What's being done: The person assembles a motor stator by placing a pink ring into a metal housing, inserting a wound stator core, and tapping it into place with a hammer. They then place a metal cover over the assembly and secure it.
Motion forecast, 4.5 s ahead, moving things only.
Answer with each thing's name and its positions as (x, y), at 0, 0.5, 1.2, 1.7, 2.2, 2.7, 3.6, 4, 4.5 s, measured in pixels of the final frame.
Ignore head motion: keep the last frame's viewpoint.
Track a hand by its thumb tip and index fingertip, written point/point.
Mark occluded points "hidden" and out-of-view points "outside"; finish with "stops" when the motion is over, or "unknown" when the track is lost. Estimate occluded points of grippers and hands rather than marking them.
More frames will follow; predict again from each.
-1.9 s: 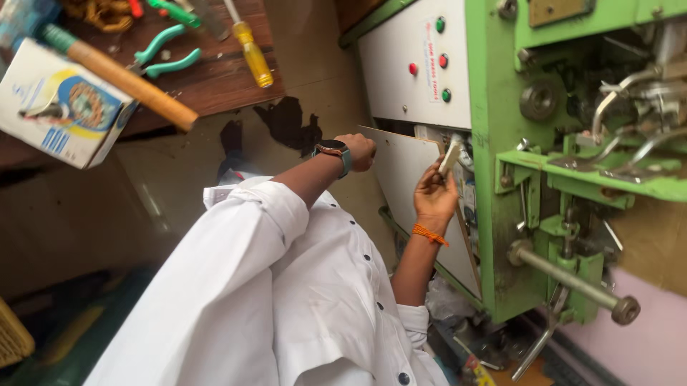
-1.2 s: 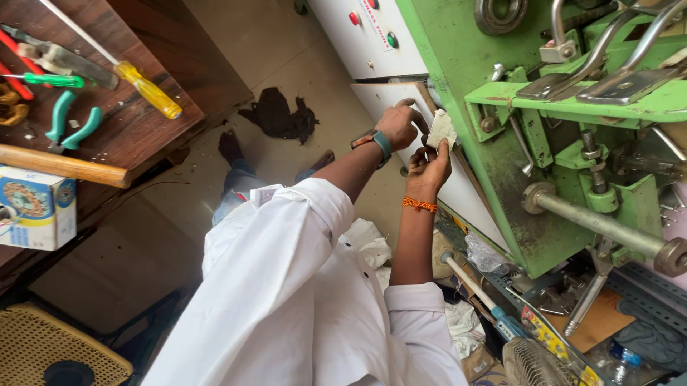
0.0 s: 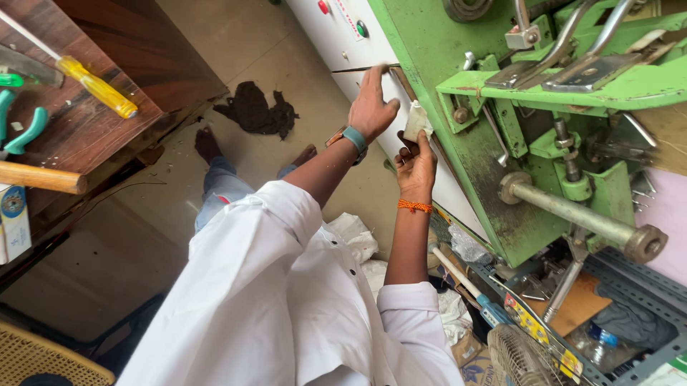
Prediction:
white cabinet door: (410, 152) (416, 149) (391, 175) (400, 160) (408, 154) (412, 153) (412, 153) hidden hidden
folded paper wedge: (416, 121) (416, 123) (401, 131) (414, 120) (416, 124) (414, 125) (414, 125) hidden hidden
left hand: (393, 99)/(387, 64) (398, 86)/(397, 64) (325, 154)/(329, 151) (356, 124)/(361, 94) (391, 119)/(404, 78) (380, 124)/(394, 122) (139, 202)/(141, 185) outside outside
right hand: (426, 129)/(415, 129) (426, 130)/(419, 130) (416, 139)/(404, 143) (433, 126)/(420, 134) (431, 124)/(415, 129) (405, 143)/(397, 140) outside outside outside

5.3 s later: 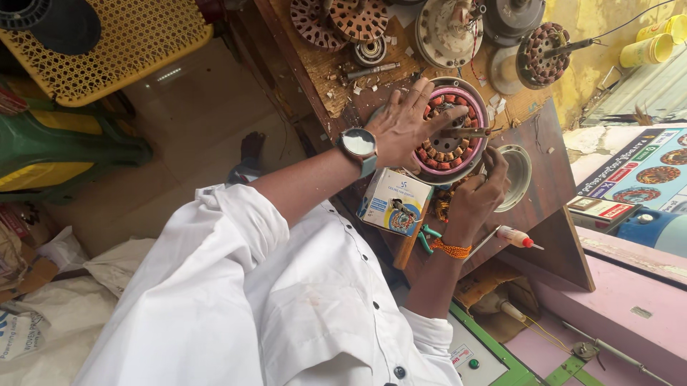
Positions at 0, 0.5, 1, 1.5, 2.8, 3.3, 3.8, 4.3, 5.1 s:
pink rotor ring: (448, 131) (448, 131) (450, 127) (564, 148) (509, 183) stops
left hand: (418, 174)/(466, 107) (414, 171)/(443, 115) (416, 167)/(447, 106) (532, 195)/(600, 110) (370, 180)/(370, 178) (394, 230)/(408, 210) (394, 200)/(390, 192) (385, 205)/(386, 184) (395, 214)/(411, 181)
right hand: (481, 178)/(492, 147) (470, 155)/(514, 134) (476, 165)/(526, 155) (570, 181)/(572, 167) (431, 232)/(430, 225) (382, 293)/(381, 285) (412, 310)/(411, 301) (419, 301)/(417, 293) (418, 260)/(417, 252)

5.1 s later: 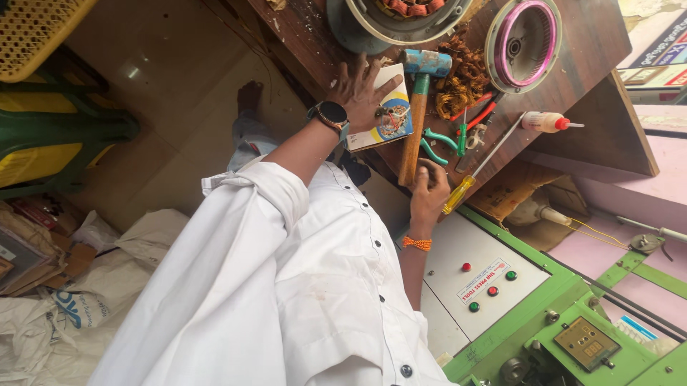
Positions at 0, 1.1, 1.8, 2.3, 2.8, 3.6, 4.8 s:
white and blue cardboard box: (378, 108) (431, 123) (419, 121) (423, 117) (420, 125) (416, 121) (417, 70)
left hand: (390, 122)/(401, 75) (431, 109)/(424, 91) (417, 104)/(408, 102) (414, 102)/(410, 99) (421, 114)/(411, 101) (424, 93)/(411, 81) (390, 89)/(410, 49)
right hand: (424, 169)/(423, 161) (474, 145)/(484, 117) (463, 130)/(473, 106) (473, 137)/(476, 110) (433, 149)/(497, 106) (462, 98)/(463, 88) (387, 107)/(398, 82)

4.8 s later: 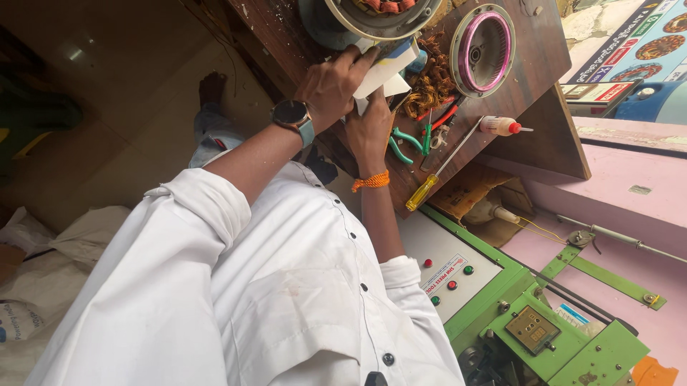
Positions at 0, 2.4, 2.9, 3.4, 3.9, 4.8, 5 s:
pink rotor ring: (485, 51) hidden hidden (472, 63) (302, 56) (295, 102) (274, 73)
blue-edged wound stator with shaft: hidden (450, 246) (452, 239) (355, 136) (302, 87) stops
right hand: (354, 104)/(365, 80) (461, 274)/(467, 276) (470, 269)/(473, 270) (382, 126)/(388, 120) (412, 114)/(426, 106) (259, 180)/(276, 158) (405, 143)/(403, 137)

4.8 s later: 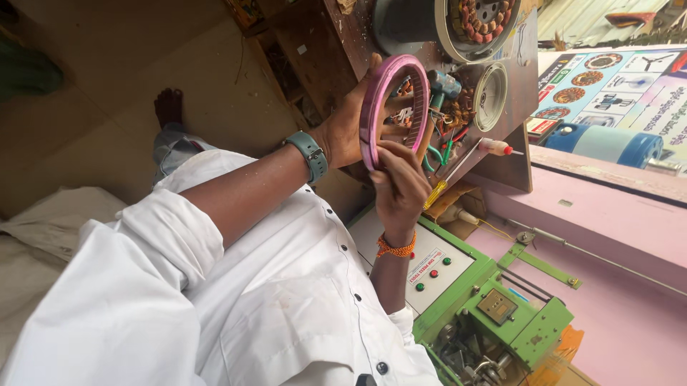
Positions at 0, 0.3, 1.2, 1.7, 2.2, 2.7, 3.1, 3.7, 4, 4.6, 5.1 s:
pink rotor ring: (395, 114) (394, 91) (369, 45) (369, 21) (370, 26) (372, 39) (395, 35) (397, 53) (409, 51) (417, 79) (421, 74)
blue-edged wound stator with shaft: (404, 105) (404, 105) (431, 82) (371, 29) (370, 32) (377, 40) (397, 38) (402, 52) (411, 56) (419, 83) (425, 76)
left hand: (370, 59)/(419, 78) (358, 47)/(417, 42) outside outside (309, 9)/outside outside outside outside outside (377, 9)/(445, 20) (381, 20)/(442, 28)
right hand: (383, 174)/(387, 157) (435, 153)/(430, 148) (470, 98)/(495, 79) (400, 36)/(425, 17) (389, 30)/(412, 5) (391, 45)/(411, 27) (412, 40)/(438, 10) (421, 51)/(442, 29) (440, 58)/(463, 29) (452, 87)/(471, 74) (459, 79)/(476, 73)

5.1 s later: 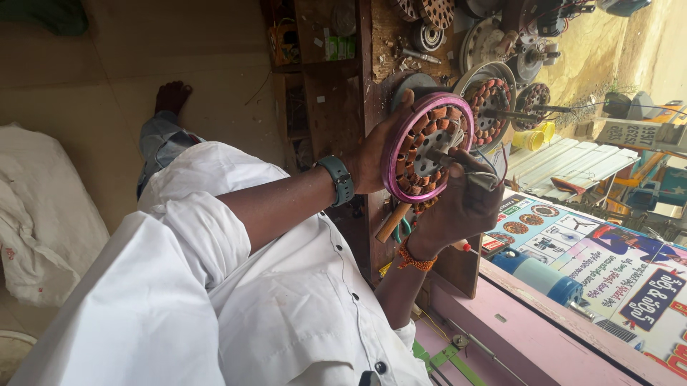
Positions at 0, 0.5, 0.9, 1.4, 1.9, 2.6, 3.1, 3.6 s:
pink rotor ring: (428, 147) (432, 163) (449, 189) (416, 186) (374, 180) (406, 185) (417, 180) (417, 180)
blue-edged wound stator with shaft: (432, 149) (432, 164) (447, 191) (459, 247) (423, 271) (512, 289) (472, 227) (488, 230)
left hand: (412, 95)/(452, 121) (417, 106)/(465, 135) (423, 134)/(465, 160) (412, 153)/(444, 173) (366, 147)/(362, 161) (357, 141)/(355, 126) (372, 151)/(351, 123) (377, 145)/(383, 127)
right hand: (460, 159)/(473, 160) (458, 172)/(473, 172) (475, 202)/(493, 201) (495, 270)/(506, 266) (442, 276)/(448, 280) (529, 300)/(528, 299) (486, 224)/(494, 228) (528, 264)/(532, 261)

